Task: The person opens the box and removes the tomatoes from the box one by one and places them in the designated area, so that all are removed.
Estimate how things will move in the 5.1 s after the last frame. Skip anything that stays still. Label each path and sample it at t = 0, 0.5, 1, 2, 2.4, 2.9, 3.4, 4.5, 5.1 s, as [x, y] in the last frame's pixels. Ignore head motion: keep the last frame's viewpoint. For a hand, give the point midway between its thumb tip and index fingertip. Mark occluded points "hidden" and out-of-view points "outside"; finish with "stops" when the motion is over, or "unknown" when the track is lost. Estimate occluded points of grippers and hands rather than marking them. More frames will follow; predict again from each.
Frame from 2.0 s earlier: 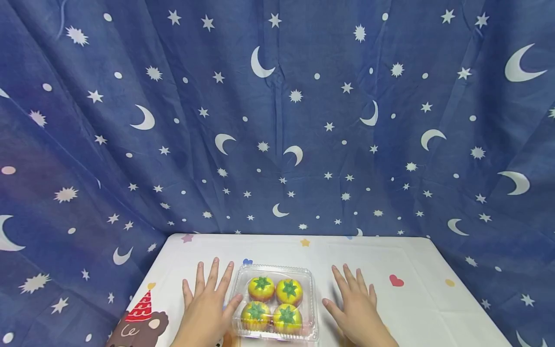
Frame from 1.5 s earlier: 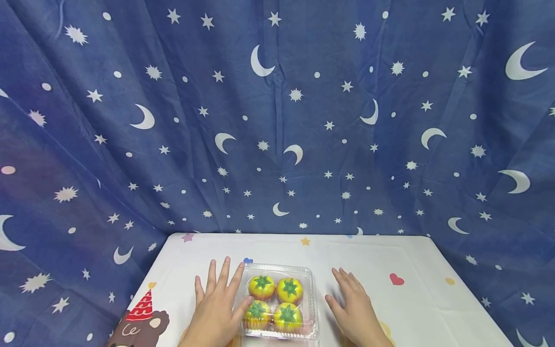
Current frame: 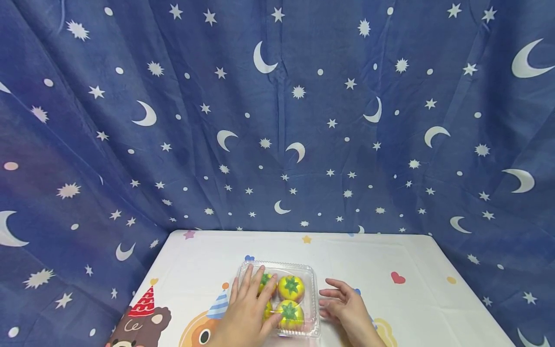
left hand: [278, 293] [284, 298] [291, 302] [301, 313] [303, 319] [302, 327] [306, 334] [306, 339] [303, 338]
right hand: [325, 292] [320, 297] [318, 301] [319, 308] stops

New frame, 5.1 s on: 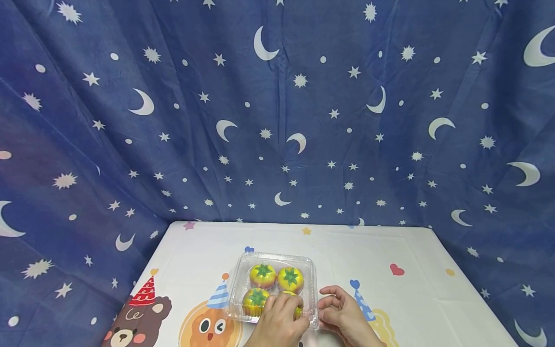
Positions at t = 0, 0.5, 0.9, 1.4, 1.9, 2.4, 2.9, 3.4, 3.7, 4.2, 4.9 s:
left hand: [302, 329] [301, 323] [303, 318] [306, 321] [305, 319] [305, 317] [307, 315] stops

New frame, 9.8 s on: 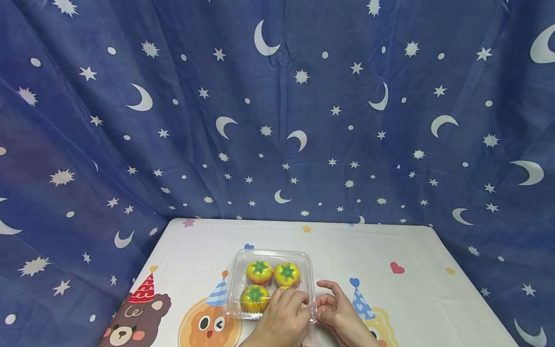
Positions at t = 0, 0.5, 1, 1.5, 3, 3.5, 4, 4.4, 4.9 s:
left hand: [304, 315] [306, 319] [302, 312] [293, 299] [249, 272] [233, 270] [222, 272] [220, 276] [217, 280]

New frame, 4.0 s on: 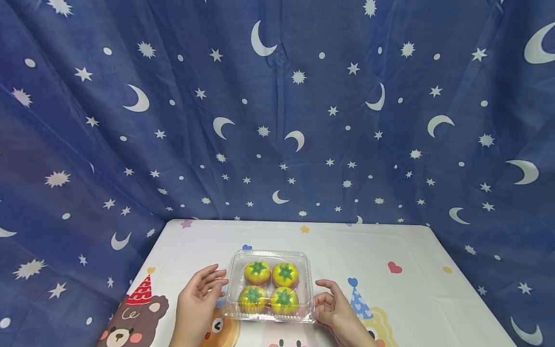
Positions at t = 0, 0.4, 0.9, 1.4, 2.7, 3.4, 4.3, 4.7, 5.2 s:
left hand: [220, 273] [217, 277] [214, 282] [216, 288] [221, 294] stops

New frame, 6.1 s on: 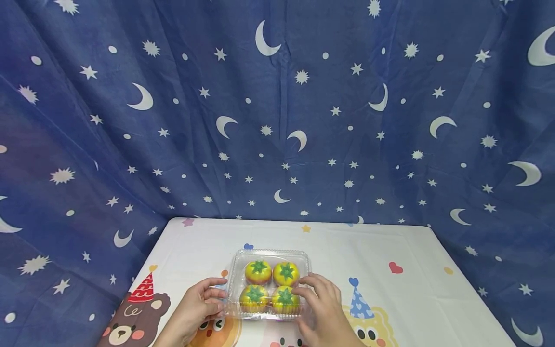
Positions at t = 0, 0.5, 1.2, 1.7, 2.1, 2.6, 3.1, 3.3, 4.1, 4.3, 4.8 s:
right hand: [294, 307] [285, 310] [270, 316] [261, 315] [256, 315] [248, 315] [239, 313] stops

